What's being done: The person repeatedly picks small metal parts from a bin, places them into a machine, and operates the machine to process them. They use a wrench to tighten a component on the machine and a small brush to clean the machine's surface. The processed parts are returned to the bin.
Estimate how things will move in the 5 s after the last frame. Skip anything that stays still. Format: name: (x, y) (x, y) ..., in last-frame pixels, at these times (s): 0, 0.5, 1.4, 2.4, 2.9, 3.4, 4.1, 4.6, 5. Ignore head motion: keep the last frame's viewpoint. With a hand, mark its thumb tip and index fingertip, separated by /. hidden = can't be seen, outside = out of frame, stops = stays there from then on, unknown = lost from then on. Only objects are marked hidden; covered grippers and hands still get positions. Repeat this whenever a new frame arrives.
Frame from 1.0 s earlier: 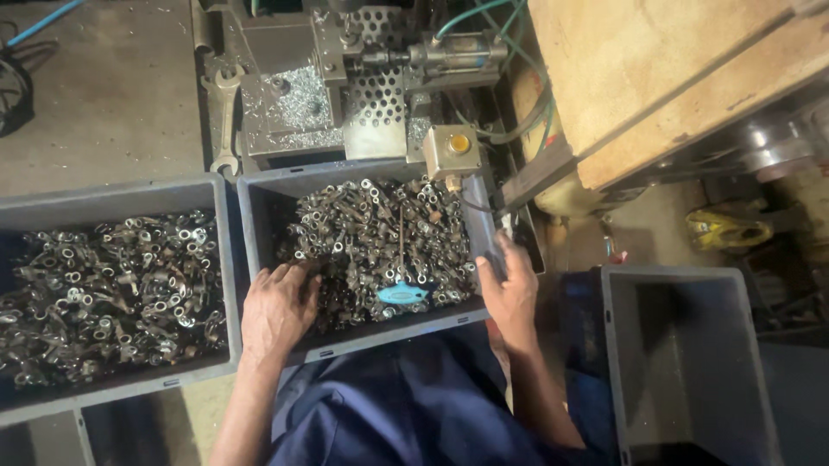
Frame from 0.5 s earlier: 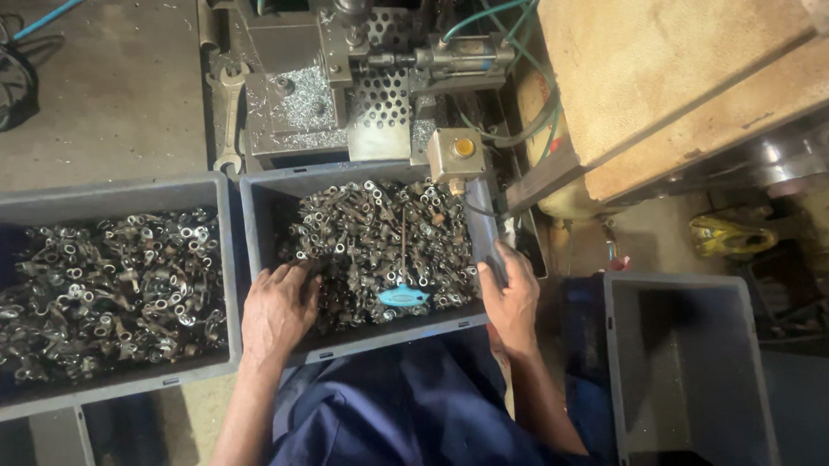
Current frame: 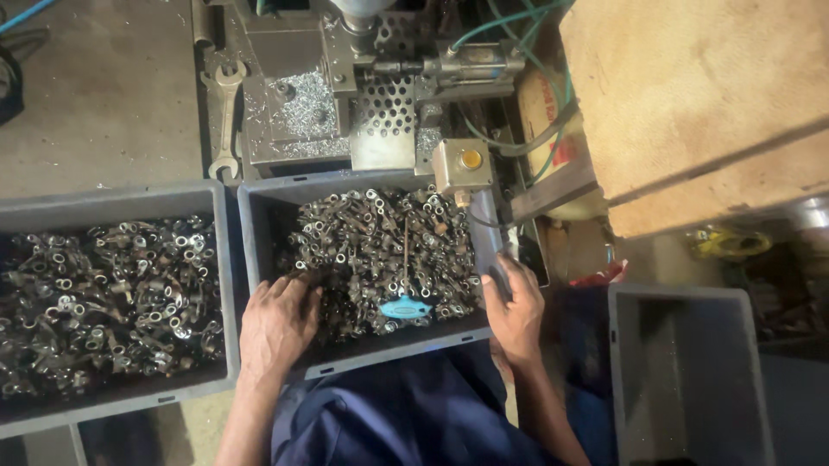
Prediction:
small metal lever part: hidden hidden hidden hidden hidden hidden (381, 74) (373, 224) (355, 253)
left hand: (315, 293)/(307, 281) (316, 294)/(310, 276) (315, 290)/(308, 275) (314, 286)/(308, 273) (312, 284)/(306, 270) (312, 284)/(306, 272) (311, 285)/(306, 272) (318, 280)/(304, 249) (337, 263)/(332, 240)
right hand: (488, 277)/(501, 255) (489, 276)/(501, 255) (426, 235)/(428, 216) (408, 160)/(406, 145) (395, 121)/(390, 122) (387, 87)/(383, 90) (388, 63)/(377, 66) (388, 226)/(379, 230) (378, 257)/(369, 263)

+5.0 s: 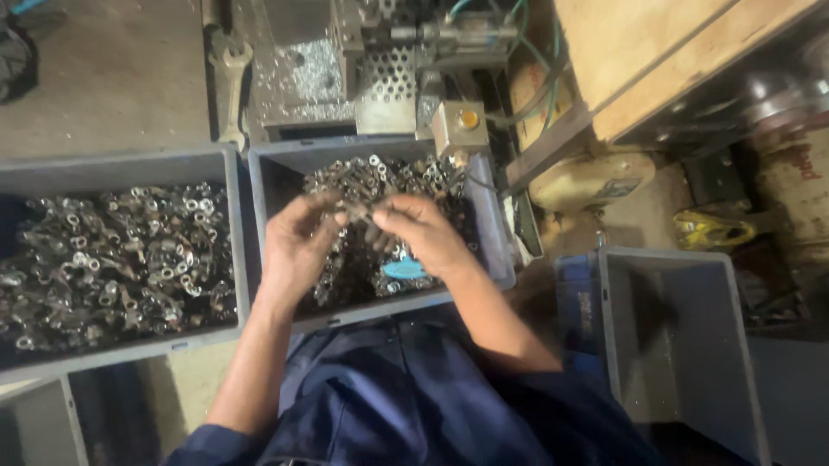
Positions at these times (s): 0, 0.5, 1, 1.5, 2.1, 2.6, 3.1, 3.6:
small metal lever part: (359, 211) (376, 204) (371, 228) hidden hidden hidden hidden hidden
left hand: (343, 219)/(337, 198) (358, 213)/(350, 200) (358, 233)/(349, 218) (295, 242)/(290, 218) (285, 249)/(276, 236) (259, 108)/(232, 107) (261, 104)/(222, 105) (260, 99)/(218, 99)
right hand: (381, 214)/(372, 222) (405, 192)/(390, 198) (403, 233)/(389, 235) (433, 247)/(437, 228) (419, 278)/(420, 257) (420, 275)/(425, 258) (415, 283)/(421, 264) (414, 286)/(421, 266)

